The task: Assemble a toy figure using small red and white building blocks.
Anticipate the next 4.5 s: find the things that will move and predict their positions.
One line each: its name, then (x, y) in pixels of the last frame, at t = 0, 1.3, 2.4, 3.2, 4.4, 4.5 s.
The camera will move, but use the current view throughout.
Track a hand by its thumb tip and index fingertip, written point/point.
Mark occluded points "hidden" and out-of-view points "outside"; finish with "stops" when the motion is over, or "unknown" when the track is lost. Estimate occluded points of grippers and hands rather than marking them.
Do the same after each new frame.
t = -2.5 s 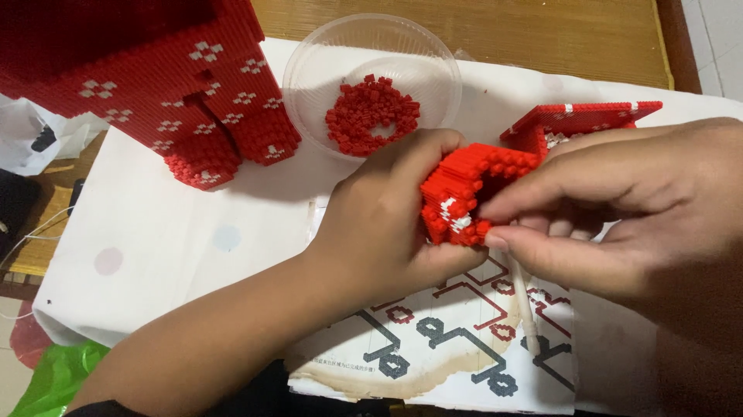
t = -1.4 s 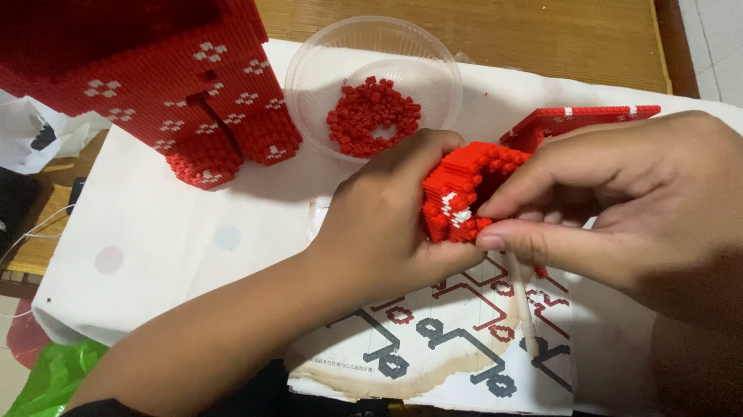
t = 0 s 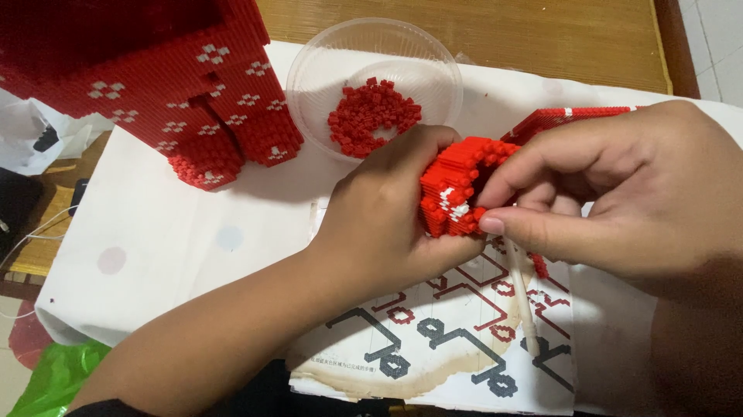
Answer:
right hand: (484, 223)/(484, 218) (486, 216)/(484, 207) (486, 226)/(488, 223) (489, 221)/(484, 214) (483, 221)/(507, 236) (484, 221)/(505, 234)

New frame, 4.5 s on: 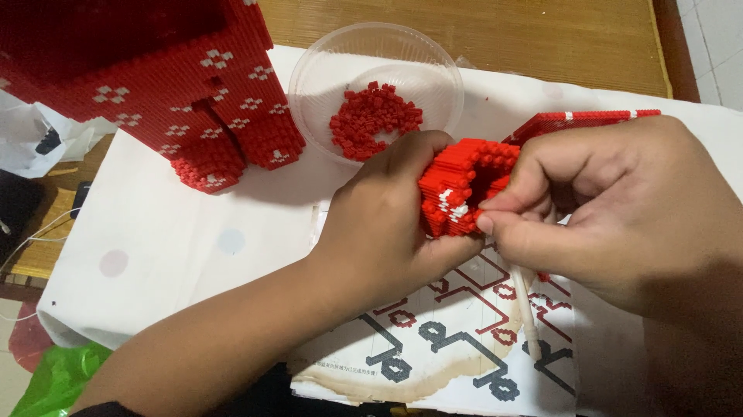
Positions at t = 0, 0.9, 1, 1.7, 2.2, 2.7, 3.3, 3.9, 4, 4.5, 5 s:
hollow red block assembly with white flowers: (464, 186) (466, 189) (465, 191) (471, 217) (459, 198) (491, 167) (453, 197) (452, 198) (451, 198) (474, 181) (502, 194)
small red block piece: (477, 214) (482, 218) (481, 220) (546, 158) (609, 98) (550, 61) (512, 133) (522, 138) (516, 140) (550, 102) (600, 194)
left hand: (481, 234)/(444, 148) (485, 240)/(459, 155) (486, 242)/(462, 159) (498, 291)/(464, 186) (442, 157)/(489, 169) (454, 177)/(461, 126) (382, 159)/(425, 133) (370, 127)/(430, 134) (377, 123)/(434, 133) (398, 114)/(466, 118) (504, 264)/(492, 117)
right hand: (482, 222)/(503, 235) (479, 223)/(504, 232) (478, 234)/(491, 220) (498, 267)/(467, 234) (615, 100)/(586, 92) (564, 56)/(548, 54) (525, 133)/(513, 120) (536, 135)/(525, 120) (531, 138)/(521, 122) (563, 101)/(552, 87) (629, 193)/(582, 177)

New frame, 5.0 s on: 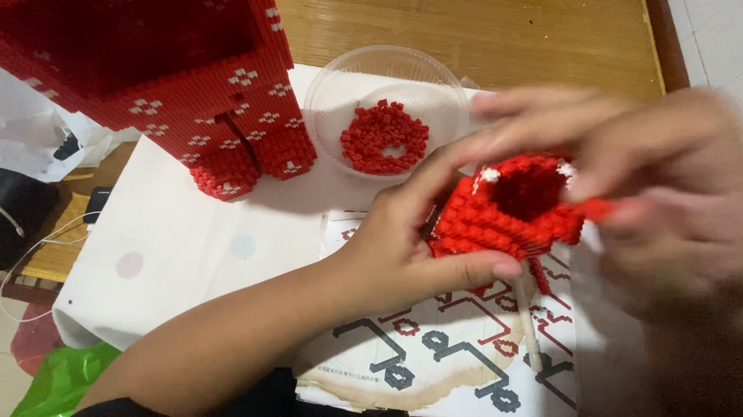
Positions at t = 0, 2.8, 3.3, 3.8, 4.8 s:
hollow red block assembly with white flowers: (509, 208) (484, 226) (496, 233) (506, 233) (508, 234)
small red block piece: (596, 210) hidden hidden (505, 274) (511, 273)
left hand: (510, 274)/(499, 138) (500, 294)/(490, 198) (517, 298)/(490, 211) (518, 290)/(510, 194) (523, 300)/(511, 196)

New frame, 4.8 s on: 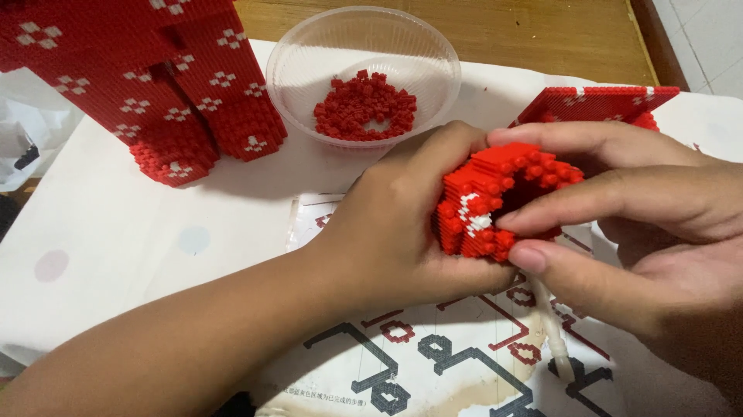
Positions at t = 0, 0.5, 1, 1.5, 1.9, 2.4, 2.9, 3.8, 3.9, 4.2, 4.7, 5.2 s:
left hand: (519, 264)/(500, 162) (514, 258)/(501, 159) (516, 259)/(500, 161) (515, 260)/(497, 164) (514, 260)/(494, 165) (509, 262)/(492, 170) (507, 268)/(489, 171) (510, 274)/(486, 176) (508, 273)/(485, 175) (506, 273)/(481, 178) (520, 272)/(508, 182) (512, 278)/(492, 204)
right hand: (518, 245)/(514, 222) (519, 239)/(518, 219) (518, 238)/(514, 222) (519, 239)/(516, 223) (520, 242)/(519, 223) (517, 239)/(517, 224) (518, 244)/(522, 234) (513, 252)/(523, 248) (512, 251)/(525, 258) (505, 244)/(524, 263) (525, 242)/(521, 218) (511, 240)/(513, 224)

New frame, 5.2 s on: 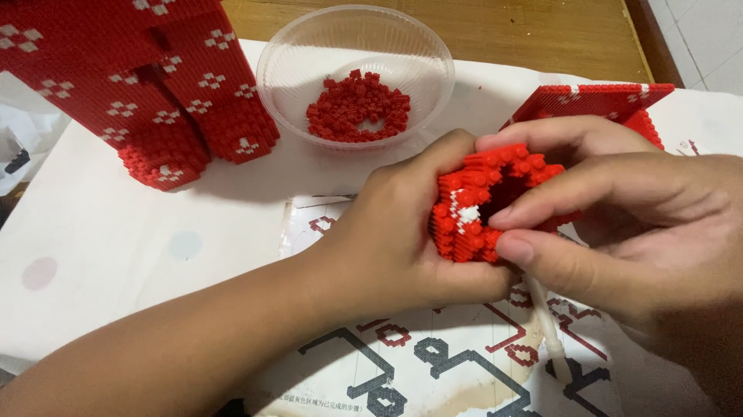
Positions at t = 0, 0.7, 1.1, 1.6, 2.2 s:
hollow red block assembly with white flowers: (492, 203) (500, 230) (502, 237) (510, 304) (499, 308)
left hand: (505, 276)/(484, 202) (505, 304)/(515, 220) (511, 322)/(508, 207) (472, 341)/(509, 284) (474, 331)/(512, 281)
right hand: (504, 237)/(506, 221) (510, 271)/(512, 245) (531, 271)/(525, 238) (526, 329)/(525, 271) (515, 326)/(525, 303)

